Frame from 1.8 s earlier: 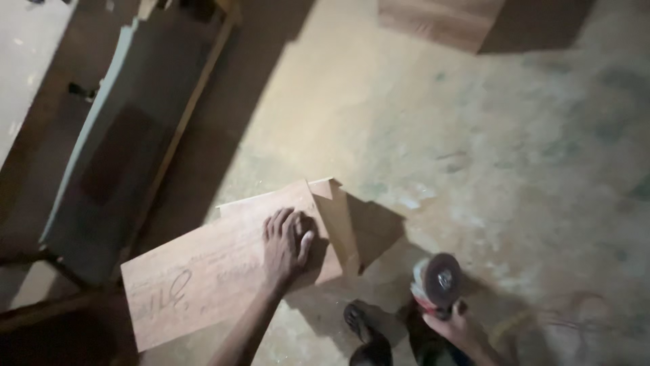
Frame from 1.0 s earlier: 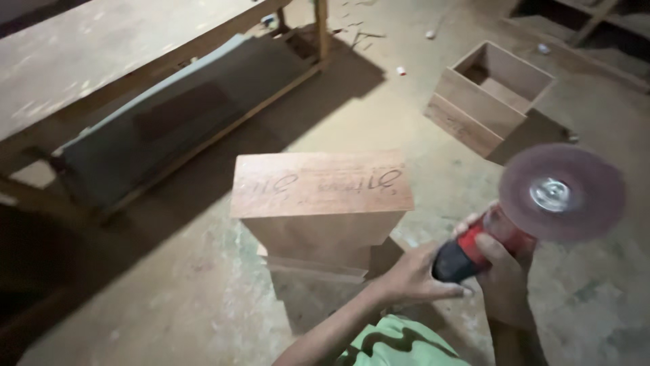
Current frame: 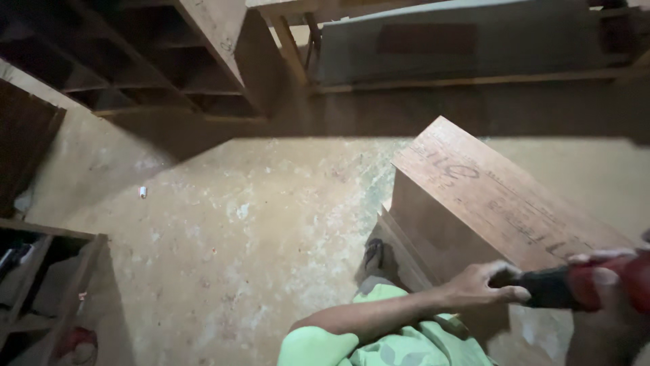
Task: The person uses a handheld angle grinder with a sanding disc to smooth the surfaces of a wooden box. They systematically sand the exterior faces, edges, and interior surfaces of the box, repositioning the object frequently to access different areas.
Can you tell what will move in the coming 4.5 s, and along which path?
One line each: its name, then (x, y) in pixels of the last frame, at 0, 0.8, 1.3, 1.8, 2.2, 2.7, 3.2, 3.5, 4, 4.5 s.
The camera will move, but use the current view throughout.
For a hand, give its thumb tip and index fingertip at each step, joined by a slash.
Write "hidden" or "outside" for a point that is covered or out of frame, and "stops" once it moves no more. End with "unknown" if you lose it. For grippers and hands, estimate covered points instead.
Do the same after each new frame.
red and black angle grinder: (599, 285) (503, 240) (441, 237) (443, 234) (462, 231) (459, 221) (491, 191) (502, 197) (555, 231) (616, 315)
yellow power cord: hidden (472, 302) (457, 305) (455, 303) (456, 308) (460, 311) (476, 323) (472, 317) (472, 258) (435, 339)
left hand: (529, 299)/(523, 281) (399, 234)/(389, 214) (405, 239)/(403, 227) (400, 242)/(401, 230) (395, 241)/(400, 224) (392, 242)/(396, 226) (391, 242)/(395, 228) (389, 240)/(395, 226) (418, 284)/(432, 260) (387, 297)/(384, 295)
right hand: (593, 264)/(610, 264) (481, 255)/(510, 237) (439, 257)/(459, 243) (437, 253)/(460, 242) (451, 252)/(478, 238) (453, 242)/(475, 229) (480, 211)/(507, 201) (487, 213)/(517, 207) (541, 216)/(551, 220) (567, 306)/(622, 313)

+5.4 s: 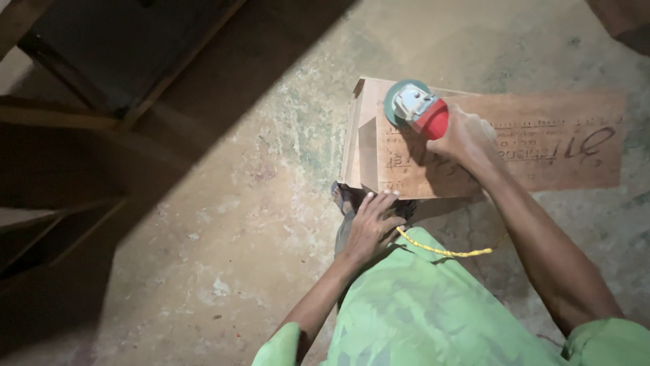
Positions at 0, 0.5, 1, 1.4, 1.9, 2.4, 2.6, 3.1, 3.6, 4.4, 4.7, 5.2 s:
red and black angle grinder: (428, 116) (523, 128) (435, 134) (484, 141) (489, 152) (426, 166) (506, 174) (427, 176) (443, 180) (440, 201) (533, 215) (469, 213)
yellow power cord: (444, 252) (479, 265) (450, 268) (467, 279) (464, 278) (468, 290) (467, 291) (466, 294) (461, 298) (469, 319) (477, 312) (465, 318)
left hand: (401, 231)/(401, 222) (413, 244)/(417, 236) (411, 243)/(414, 236) (413, 247)/(417, 241) (409, 249)/(412, 242) (408, 252)/(411, 246) (407, 254)/(409, 247) (411, 257)/(413, 251) (416, 259)/(418, 252) (417, 267)/(418, 261) (421, 269)/(422, 262) (422, 271)/(426, 267)
right hand: (432, 144)/(447, 111) (506, 154)/(539, 137) (436, 157)/(456, 135) (476, 168)/(504, 146) (481, 178)/(507, 160) (431, 194)/(450, 169) (483, 194)/(512, 181) (432, 204)/(451, 182) (443, 206)/(465, 185) (442, 226)/(463, 209) (513, 232)/(538, 229) (463, 234)/(487, 220)

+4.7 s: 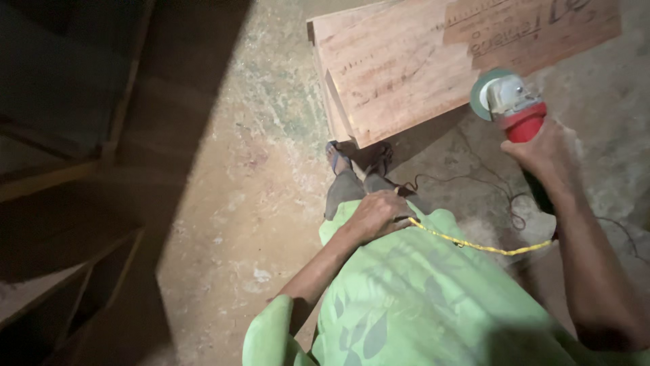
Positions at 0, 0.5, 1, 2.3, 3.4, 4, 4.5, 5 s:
red and black angle grinder: (519, 116) (447, 143) (519, 113) (519, 77) (512, 34) (437, 40) (420, 58) (561, 19)
yellow power cord: (482, 247) (472, 257) (497, 243) (482, 218) (472, 189) (451, 198) (447, 203) (472, 184)
left hand: (412, 224)/(412, 216) (414, 226)/(417, 220) (436, 217)/(439, 207) (407, 192)/(413, 185) (391, 187)/(389, 180) (389, 185)/(390, 178) (389, 185)/(399, 176) (386, 182)/(390, 176)
right hand: (502, 144)/(530, 129) (448, 168)/(468, 143) (510, 143)/(538, 124) (502, 108)/(545, 82) (491, 74)/(540, 28) (446, 81)/(460, 60) (427, 94)/(447, 67) (532, 49)/(564, 35)

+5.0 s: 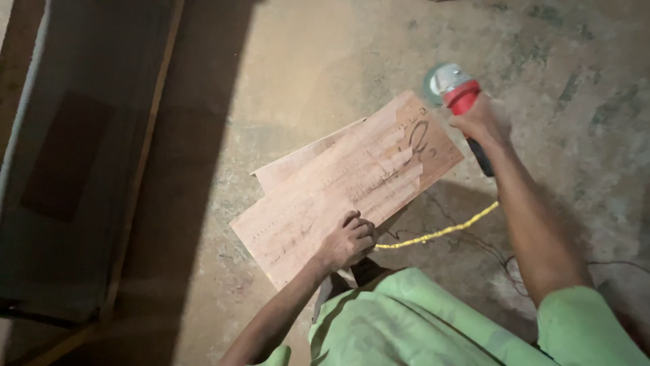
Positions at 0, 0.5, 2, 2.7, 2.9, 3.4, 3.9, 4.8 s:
red and black angle grinder: (460, 97) (417, 128) (462, 139) (449, 159) (410, 191) (432, 184) (472, 159) (430, 198)
yellow power cord: (442, 233) (434, 239) (446, 255) (443, 262) (429, 272) (448, 281) (457, 269) (442, 278)
left hand: (371, 248)/(371, 242) (367, 247)/(369, 239) (370, 249)/(375, 242) (366, 256)/(372, 247) (365, 255)/(372, 249) (380, 253)/(387, 249) (379, 256)/(386, 250) (375, 250)/(383, 245)
right hand: (449, 120)/(469, 105) (413, 153)/(435, 131) (451, 156)/(468, 138) (444, 182)/(464, 163) (422, 210)/(432, 190) (439, 205)/(455, 189) (465, 174)/(487, 156) (435, 220)/(450, 196)

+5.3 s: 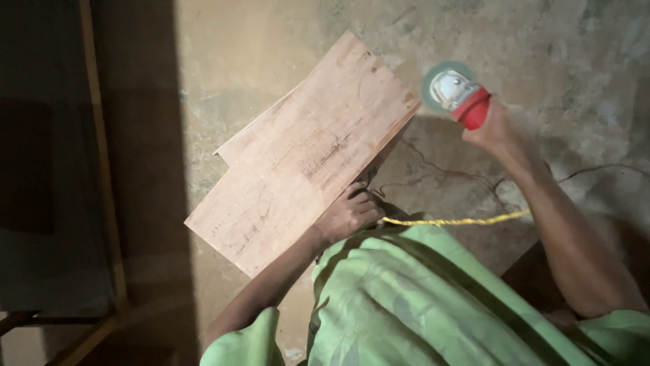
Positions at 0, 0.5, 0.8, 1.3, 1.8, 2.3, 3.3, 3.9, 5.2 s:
red and black angle grinder: (467, 105) (421, 154) (477, 107) (454, 120) (398, 61) (458, 124) (291, 125) (308, 129) (500, 150)
yellow power cord: (457, 222) (446, 242) (469, 232) (458, 233) (439, 212) (449, 240) (387, 230) (380, 239) (435, 263)
left hand: (375, 224)/(381, 216) (373, 226)/(381, 221) (386, 220)/(395, 212) (375, 209)/(384, 203) (376, 209)/(379, 204) (375, 209)/(381, 202) (349, 244)/(347, 233) (332, 254)/(330, 243) (265, 153)/(273, 147)
right hand: (461, 128)/(480, 104) (431, 179)/(444, 148) (473, 135)/(493, 107) (453, 146)/(466, 119) (402, 89)/(419, 66) (458, 152)/(473, 127) (310, 146)/(314, 119) (320, 156)/(320, 117) (473, 167)/(492, 147)

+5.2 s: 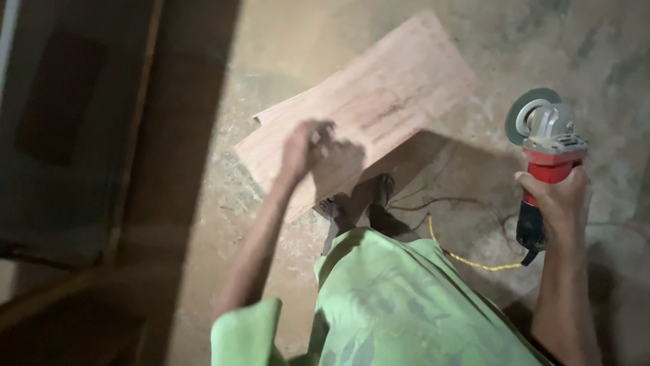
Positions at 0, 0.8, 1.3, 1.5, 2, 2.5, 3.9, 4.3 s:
red and black angle grinder: (550, 163) (378, 138) (433, 112) (382, 138) (421, 131) (460, 130) (475, 99) (521, 171)
yellow power cord: (467, 261) (435, 197) (457, 219) (439, 221) (449, 215) (451, 254) (458, 212) (453, 256)
left hand: (322, 130)/(330, 126) (289, 84)/(286, 96) (293, 85)/(287, 100) (295, 86)/(291, 99) (303, 100)/(293, 74) (324, 107)/(320, 76) (258, 147)/(237, 126) (345, 46)/(328, 40)
right hand: (521, 175)/(542, 160) (394, 155)/(400, 130) (430, 139)/(452, 116) (395, 160)/(404, 129) (426, 158)/(445, 145) (452, 159)/(474, 137) (461, 124)/(478, 112) (497, 181)/(527, 166)

